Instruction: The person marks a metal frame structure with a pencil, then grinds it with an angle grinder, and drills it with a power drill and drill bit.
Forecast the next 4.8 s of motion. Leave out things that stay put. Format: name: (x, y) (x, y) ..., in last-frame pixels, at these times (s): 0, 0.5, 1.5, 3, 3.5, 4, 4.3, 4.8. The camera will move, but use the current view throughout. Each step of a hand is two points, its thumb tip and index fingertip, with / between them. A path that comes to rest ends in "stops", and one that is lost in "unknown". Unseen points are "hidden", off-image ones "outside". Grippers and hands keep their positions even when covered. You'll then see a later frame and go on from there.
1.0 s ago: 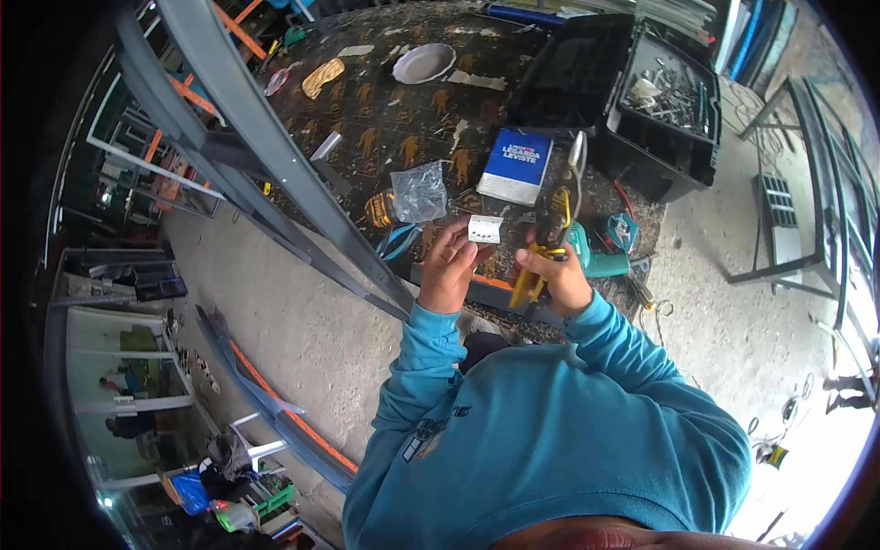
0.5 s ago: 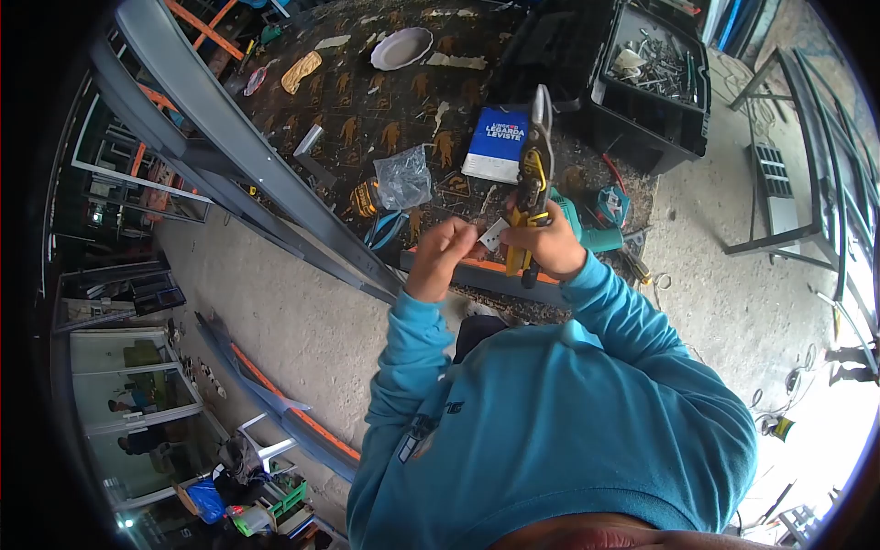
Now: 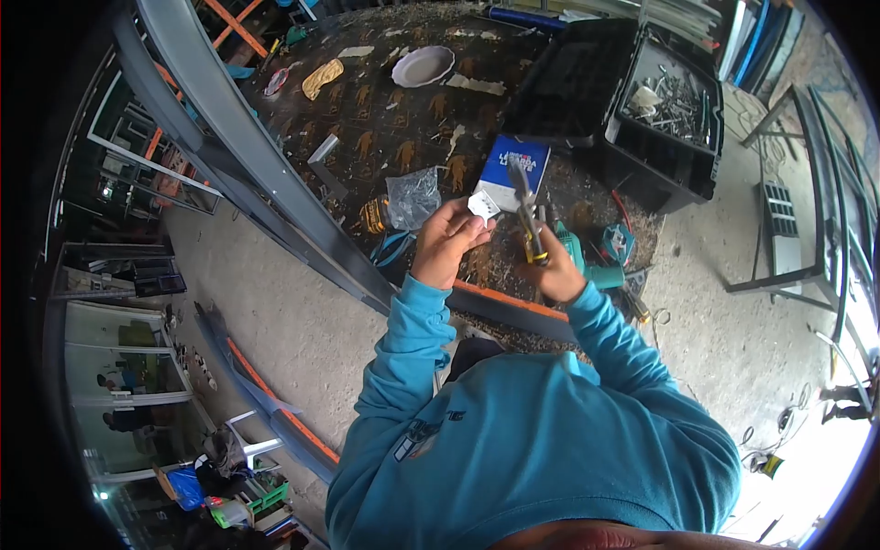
small white metal bracket: (483, 205) (491, 183) (487, 195) (479, 183) (466, 176) (459, 180) (465, 192) (461, 195)
yellow-handled tin snips: (528, 217) (517, 232) (505, 239) (503, 232) (495, 223) (490, 224) (494, 230) (496, 212)
left hand: (478, 220)/(482, 203) (489, 198)/(488, 181) (485, 208)/(481, 197) (479, 191)/(468, 202) (467, 183)/(457, 196) (461, 188)/(451, 201) (466, 201)/(458, 213) (458, 205)/(450, 213)
right hand: (521, 272)/(524, 223) (518, 277)/(525, 230) (507, 284)/(513, 238) (507, 259)/(510, 226) (496, 247)/(501, 228) (497, 251)/(504, 233) (493, 257)/(503, 230) (501, 243)/(508, 236)

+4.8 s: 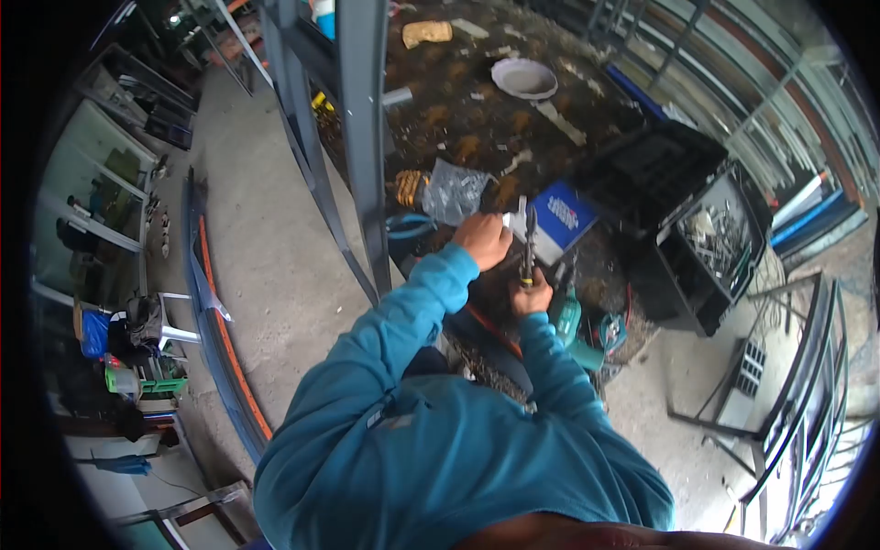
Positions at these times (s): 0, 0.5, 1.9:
small white metal bracket: (513, 220) (463, 222) (462, 211)
yellow-handled tin snips: (528, 250) (536, 262) (521, 283)
left hand: (506, 228)/(493, 231) (460, 219)/(459, 210) (458, 218)/(464, 206)
right hand: (518, 280)/(526, 277) (514, 300)/(527, 285) (504, 325)/(518, 297)

